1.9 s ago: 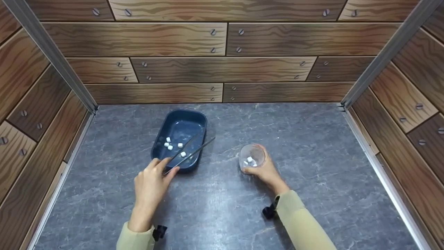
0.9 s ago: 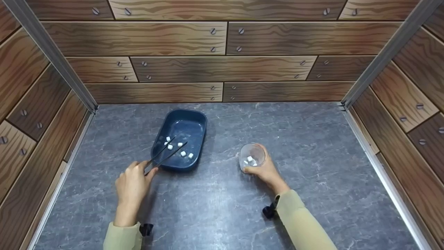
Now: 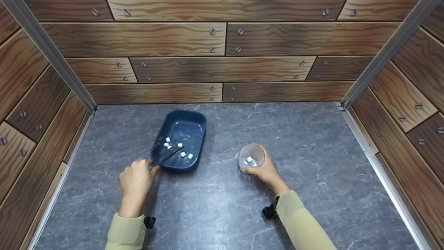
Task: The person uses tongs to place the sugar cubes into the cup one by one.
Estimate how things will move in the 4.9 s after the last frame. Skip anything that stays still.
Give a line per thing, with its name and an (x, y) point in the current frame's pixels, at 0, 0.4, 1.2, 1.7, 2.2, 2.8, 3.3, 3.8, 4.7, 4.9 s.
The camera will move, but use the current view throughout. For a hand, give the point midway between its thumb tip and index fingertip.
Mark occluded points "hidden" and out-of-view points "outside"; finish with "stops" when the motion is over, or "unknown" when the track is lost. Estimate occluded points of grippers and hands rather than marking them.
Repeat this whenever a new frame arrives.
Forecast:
metal tongs: (165, 156) (166, 156) (166, 156) (167, 155) (167, 156) (177, 151) (208, 154) (221, 162) (195, 155) (187, 153)
white sugar cube: (180, 145) (180, 145) (179, 144) (180, 144) (183, 142) (196, 136) (230, 142) (246, 150) (245, 161) (245, 161)
left hand: (164, 167) (165, 166) (164, 167) (164, 167) (166, 166) (175, 162) (201, 166) (215, 172) (192, 166) (184, 166)

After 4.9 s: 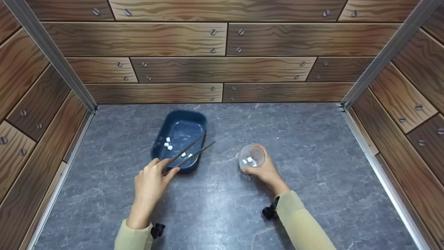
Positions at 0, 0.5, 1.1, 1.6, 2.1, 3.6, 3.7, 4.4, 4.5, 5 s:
metal tongs: (187, 153) (172, 152) (161, 153) (160, 151) (160, 150) (159, 150) (161, 149) (174, 145) (176, 144) (193, 143)
white sugar cube: (168, 140) (168, 140) (168, 140) (168, 140) (168, 140) (170, 139) (172, 137) (189, 131) (193, 130) (215, 127)
left hand: (185, 166) (169, 166) (160, 167) (159, 165) (160, 164) (159, 164) (160, 163) (171, 159) (173, 158) (186, 159)

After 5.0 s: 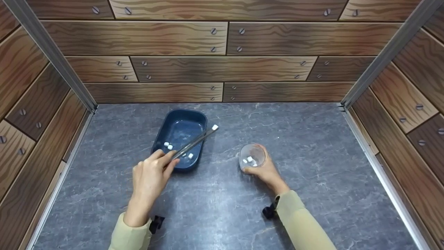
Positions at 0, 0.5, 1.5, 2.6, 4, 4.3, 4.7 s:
metal tongs: (194, 143) (217, 153) (210, 155) (163, 155) (158, 157) stops
white sugar cube: (215, 127) (240, 141) hidden hidden hidden hidden hidden
left hand: (187, 159) (207, 166) (205, 166) (161, 170) (156, 172) (157, 170) (158, 168)

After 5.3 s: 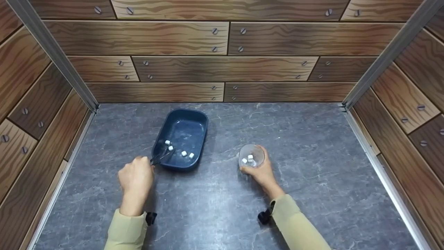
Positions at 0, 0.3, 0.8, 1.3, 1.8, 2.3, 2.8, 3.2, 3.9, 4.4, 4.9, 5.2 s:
metal tongs: (160, 156) (161, 156) (165, 154) (176, 150) (192, 149) (217, 155) (217, 157) (199, 155) (174, 149) (163, 151) stops
white sugar cube: (171, 148) (171, 147) (176, 144) (193, 136) (214, 135) (239, 144) (252, 162) stops
left hand: (159, 168) (158, 168) (162, 167) (173, 163) (187, 163) (208, 168) (212, 168) (196, 165) (170, 164) (161, 165) stops

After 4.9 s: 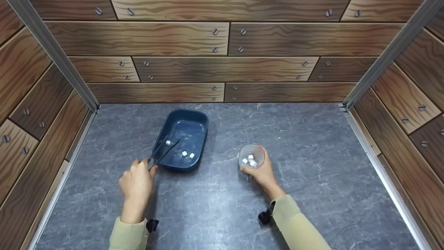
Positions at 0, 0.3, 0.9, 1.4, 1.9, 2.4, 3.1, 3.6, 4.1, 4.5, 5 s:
metal tongs: (162, 151) (161, 151) (161, 152) (162, 153) (162, 153) (164, 153) (174, 147) (193, 147) (218, 155) (225, 160) (217, 156)
white sugar cube: (168, 142) (168, 142) (168, 142) (170, 144) (172, 145) (175, 143) (190, 133) (213, 132) (239, 145) (248, 149) (246, 158)
left hand: (161, 166) (161, 167) (162, 166) (162, 167) (161, 167) (162, 167) (171, 161) (188, 161) (209, 168) (217, 172) (211, 168)

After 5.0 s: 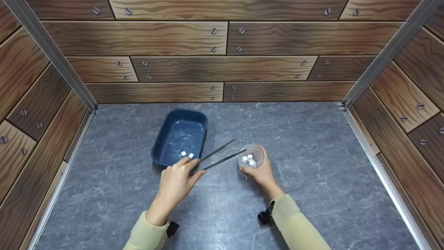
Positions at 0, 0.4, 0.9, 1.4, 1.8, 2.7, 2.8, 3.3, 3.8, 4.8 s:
metal tongs: (216, 156) (199, 155) (178, 156) (168, 159) (165, 161) (165, 160) (165, 159) (167, 159) (167, 158) (168, 151)
white sugar cube: (184, 153) (184, 153) (184, 153) (184, 153) (184, 153) (183, 153) (183, 153) (183, 153) (184, 153) (188, 137)
left hand: (210, 168) (196, 166) (176, 167) (166, 171) (162, 171) (162, 169) (162, 169) (162, 169) (161, 170) (164, 162)

